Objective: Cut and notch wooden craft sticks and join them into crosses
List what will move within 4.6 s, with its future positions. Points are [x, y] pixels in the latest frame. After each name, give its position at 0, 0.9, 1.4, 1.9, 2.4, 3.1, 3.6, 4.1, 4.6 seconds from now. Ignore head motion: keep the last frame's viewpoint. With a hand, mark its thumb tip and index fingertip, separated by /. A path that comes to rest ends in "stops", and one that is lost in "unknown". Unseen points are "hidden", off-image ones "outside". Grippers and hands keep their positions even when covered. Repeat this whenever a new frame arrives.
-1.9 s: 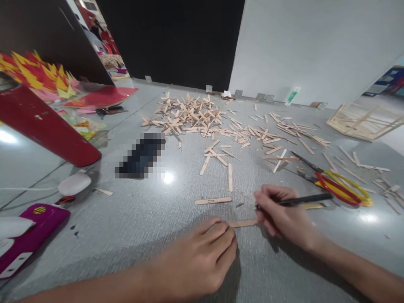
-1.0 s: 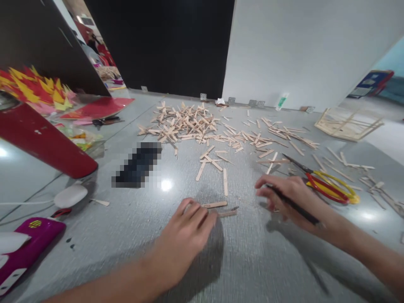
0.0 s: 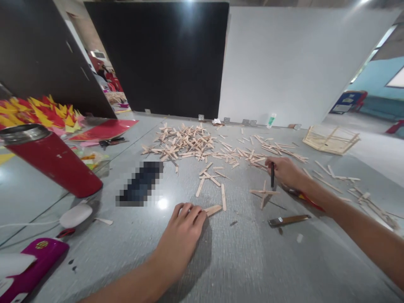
black pen: [272, 173] [295, 212] [285, 241] [272, 235] [270, 233] stops
wooden craft stick: [211, 211] [203, 212] stops
wooden craft stick: hidden [246, 258] [235, 249] [234, 246] stops
pen-marked wooden craft stick: [208, 209] [199, 208] stops
left hand: [194, 223]/[205, 218] [235, 287]/[240, 278] [224, 264]/[228, 258] [223, 260]/[229, 251] [234, 289]/[240, 271] [230, 286]/[234, 268] [229, 286]/[233, 268] [228, 276]/[234, 262] [226, 275]/[232, 259]
right hand: [260, 165]/[263, 164] [258, 203]/[248, 213] [236, 251]/[251, 252] [232, 235]/[253, 248] [232, 235]/[253, 250] [233, 234]/[252, 249] [233, 235]/[254, 248] stops

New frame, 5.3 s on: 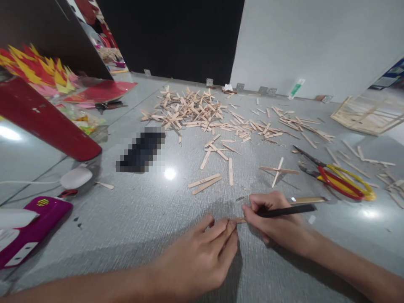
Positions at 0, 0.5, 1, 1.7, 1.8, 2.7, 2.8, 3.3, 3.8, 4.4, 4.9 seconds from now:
black pen: [283, 211] [283, 211] [283, 210] [283, 209] [283, 209] [281, 209] [279, 209] [278, 210] [279, 213] [280, 210] [288, 203]

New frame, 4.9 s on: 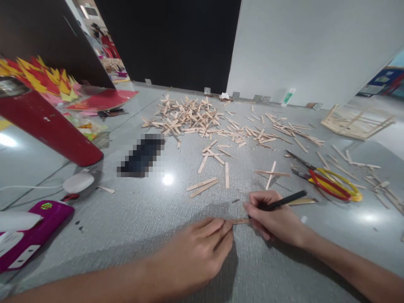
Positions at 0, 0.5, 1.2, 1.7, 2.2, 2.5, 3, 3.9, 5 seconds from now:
black pen: [280, 204] [282, 199] [240, 201] [233, 207] [241, 202] [242, 201] [243, 195] stops
yellow utility knife: [323, 185] [323, 185] [323, 185] [323, 185] [323, 185] [327, 178] [343, 221] hidden hidden
red and yellow scissors: [319, 173] [319, 173] [319, 173] [318, 173] [325, 164] stops
wooden craft stick: [237, 221] [246, 241] [241, 221] [240, 220] [237, 248] [247, 257] [242, 239] [247, 236] [242, 229]
left hand: [223, 247]/[234, 235] [210, 217]/[222, 212] [226, 230]/[227, 220] [226, 237]/[238, 222] [222, 243]/[232, 242] [229, 256]/[241, 244] [228, 245]/[241, 228] [239, 274]/[252, 239] [233, 263]/[255, 237]
right hand: [240, 205]/[260, 218] [240, 199]/[260, 211] [257, 193]/[245, 176] [323, 185]/[326, 189] [346, 181]/[340, 187] [346, 189]/[335, 193] [328, 213]/[322, 210] unknown

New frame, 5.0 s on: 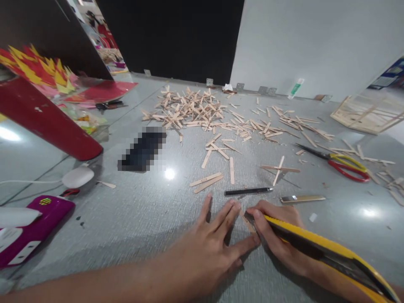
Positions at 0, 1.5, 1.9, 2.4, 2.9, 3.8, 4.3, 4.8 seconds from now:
yellow utility knife: hidden [317, 243] [318, 243] [311, 255] [315, 261] [318, 246] [318, 244] [315, 252]
left hand: [239, 260]/[262, 235] [241, 259]/[263, 225] [241, 260]/[260, 231] [240, 259]/[262, 224] [237, 267]/[261, 228] [235, 266]/[260, 229] [233, 268]/[260, 228] [234, 262]/[262, 225]

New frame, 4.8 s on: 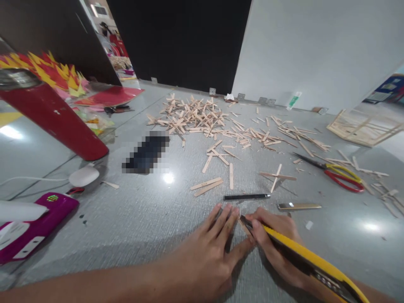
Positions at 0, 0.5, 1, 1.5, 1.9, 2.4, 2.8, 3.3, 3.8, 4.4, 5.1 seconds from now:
yellow utility knife: [307, 253] [305, 261] [311, 253] [307, 255] [305, 262] [312, 261] [312, 252] [310, 249] [308, 254] [308, 262] [315, 250]

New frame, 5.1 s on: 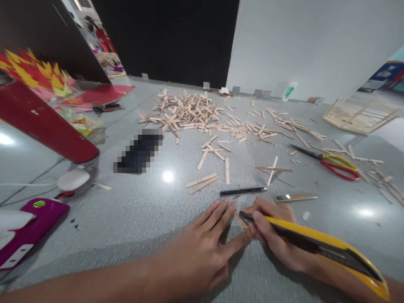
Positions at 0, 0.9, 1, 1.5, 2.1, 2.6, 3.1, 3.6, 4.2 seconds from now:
yellow utility knife: [312, 242] [306, 247] [305, 248] [312, 249] [316, 237] [308, 234] [306, 234] [304, 248] [308, 239]
left hand: [227, 263]/[254, 228] [228, 265]/[254, 227] [227, 264]/[254, 226] [224, 262]/[253, 228] [227, 261]/[246, 234] [225, 259]/[249, 226] [225, 262]/[250, 226] [228, 257]/[257, 225] [229, 256]/[256, 228]

